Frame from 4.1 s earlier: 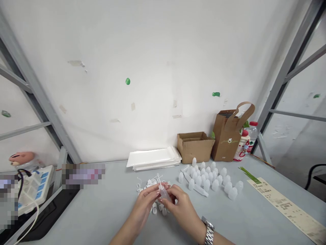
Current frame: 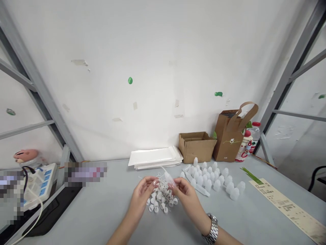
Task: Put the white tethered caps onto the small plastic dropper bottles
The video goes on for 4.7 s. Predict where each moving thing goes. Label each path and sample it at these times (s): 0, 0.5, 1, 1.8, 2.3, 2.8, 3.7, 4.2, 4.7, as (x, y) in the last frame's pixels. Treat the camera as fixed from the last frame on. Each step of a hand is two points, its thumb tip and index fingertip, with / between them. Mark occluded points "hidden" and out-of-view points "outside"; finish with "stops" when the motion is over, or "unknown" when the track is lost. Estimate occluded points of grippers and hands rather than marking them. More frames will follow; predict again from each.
small translucent dropper bottle: (170, 180) (171, 179) (168, 184) (164, 191) (166, 191) (164, 191) (164, 193) (162, 191) (166, 187)
thin white cap tether: (164, 169) (166, 168) (159, 171) (153, 180) (156, 181) (153, 180) (153, 181) (153, 180) (154, 178)
white nozzle cap: hidden (152, 193) (156, 184) (156, 188) (157, 187) (156, 187) (156, 187) (155, 184) (159, 180)
left hand: (156, 181)/(157, 180) (152, 195)/(155, 195) (158, 185)/(154, 186) (157, 190)/(159, 179) (158, 186)/(159, 184) (158, 186)/(157, 181) (158, 185)/(157, 177) (155, 181)/(151, 176) (160, 186)/(159, 184)
right hand: (170, 185)/(170, 185) (172, 181)/(171, 184) (168, 186)/(169, 186) (165, 194)/(167, 195) (166, 194)/(168, 193) (166, 191)/(167, 198) (163, 196)/(167, 205) (165, 191)/(165, 204) (167, 186)/(165, 191)

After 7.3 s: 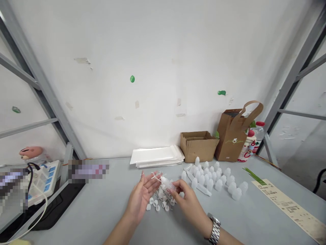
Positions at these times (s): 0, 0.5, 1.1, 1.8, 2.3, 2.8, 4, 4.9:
small translucent dropper bottle: (169, 185) (166, 190) (167, 188) (167, 189) (168, 190) (169, 187) (131, 175) (123, 173)
thin white cap tether: (156, 176) (154, 182) (155, 186) (155, 185) (156, 186) (156, 181) (127, 170) (121, 170)
white nozzle cap: (164, 180) (159, 186) (160, 184) (161, 184) (161, 186) (163, 182) (129, 170) (123, 170)
small translucent dropper bottle: (184, 176) (184, 176) (184, 176) (184, 176) (184, 176) (184, 176) (185, 177) (176, 183)
left hand: (146, 172)/(157, 172) (151, 177)/(153, 175) (154, 179)/(157, 178) (155, 179)/(156, 178) (156, 181)/(158, 182) (155, 176)/(159, 176) (130, 169)/(130, 165) (126, 169)/(126, 168)
right hand: (169, 188)/(171, 190) (168, 195)/(169, 194) (169, 193)/(168, 193) (169, 194)/(168, 193) (169, 194)/(170, 197) (170, 191)/(169, 193) (184, 173)/(182, 165) (176, 181)/(173, 182)

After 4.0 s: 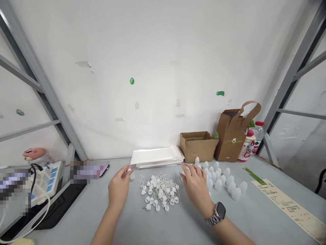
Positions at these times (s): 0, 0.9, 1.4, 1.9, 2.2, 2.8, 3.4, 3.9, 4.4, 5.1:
small translucent dropper bottle: (131, 175) (123, 174) stops
small translucent dropper bottle: (184, 177) (175, 183) (164, 209) (163, 213) (168, 194) (167, 192) (168, 194) (167, 192) (165, 194) (163, 196)
thin white cap tether: hidden hidden hidden (140, 184) (148, 178) (162, 184) (162, 181) (162, 185) stops
left hand: (131, 170)/(130, 165) (126, 170)/(126, 168) (138, 177)/(139, 172) (140, 182)/(141, 183) (149, 175)/(148, 172) (161, 185)/(166, 182) (164, 186)/(166, 183) (166, 189)/(172, 185) (164, 190)/(171, 187) (160, 189)/(167, 185)
right hand: (184, 173)/(181, 165) (175, 181)/(172, 182) (164, 207)/(160, 207) (162, 219)/(156, 213) (164, 198)/(161, 193) (162, 197)/(168, 203) (164, 198)/(169, 202) (164, 198)/(168, 201) (161, 198)/(168, 208) (162, 199)/(165, 212)

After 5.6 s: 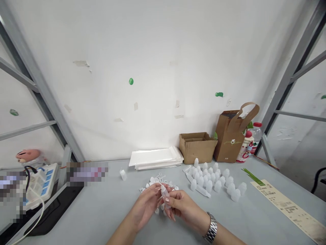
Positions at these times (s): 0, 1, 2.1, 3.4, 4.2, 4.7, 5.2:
small translucent dropper bottle: (165, 195) (164, 191) (171, 181) (169, 183) (168, 185) (164, 198) (167, 195)
thin white cap tether: (160, 182) (160, 179) (169, 169) (164, 171) (162, 173) (158, 188) (161, 184)
white nozzle cap: hidden hidden (149, 186) (149, 184) (148, 226) hidden hidden
left hand: (161, 187)/(166, 187) (158, 181)/(166, 180) (151, 189)/(150, 189) (146, 185)/(149, 183) (139, 229)/(133, 224) (154, 214)/(152, 211) (154, 208)/(150, 206)
right hand: (165, 197)/(164, 208) (166, 193)/(164, 200) (173, 181)/(169, 190) (170, 184)/(167, 194) (169, 185)/(168, 196) (162, 199)/(162, 205) (163, 194)/(163, 200)

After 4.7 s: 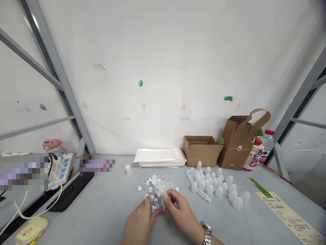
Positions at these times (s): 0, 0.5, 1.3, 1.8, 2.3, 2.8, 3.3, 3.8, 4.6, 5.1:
small translucent dropper bottle: (165, 195) (167, 193) (169, 188) (163, 185) (166, 191) (167, 190) (168, 190) (167, 187) (167, 187) (168, 190)
thin white cap tether: (159, 186) (162, 182) (162, 173) (158, 172) (161, 175) (163, 177) (163, 177) (163, 177) (162, 176) (163, 179)
white nozzle cap: hidden hidden (155, 180) (160, 178) (162, 184) (164, 183) (165, 182) (164, 182) (164, 182) (165, 184)
left hand: (155, 209)/(153, 207) (155, 204)/(151, 202) (155, 176)/(157, 174) (160, 172)/(161, 174) (163, 179)/(162, 181) (164, 179)/(165, 179) (164, 180)/(165, 180) (164, 179)/(163, 180) (163, 178)/(163, 179) (164, 181)/(164, 182)
right hand: (163, 196)/(162, 202) (164, 191)/(163, 197) (165, 189)/(165, 192) (162, 188)/(164, 194) (163, 193)/(167, 198) (170, 184)/(165, 197) (173, 181)/(166, 200) (168, 184)/(168, 195) (170, 185)/(165, 195) (171, 185)/(167, 197)

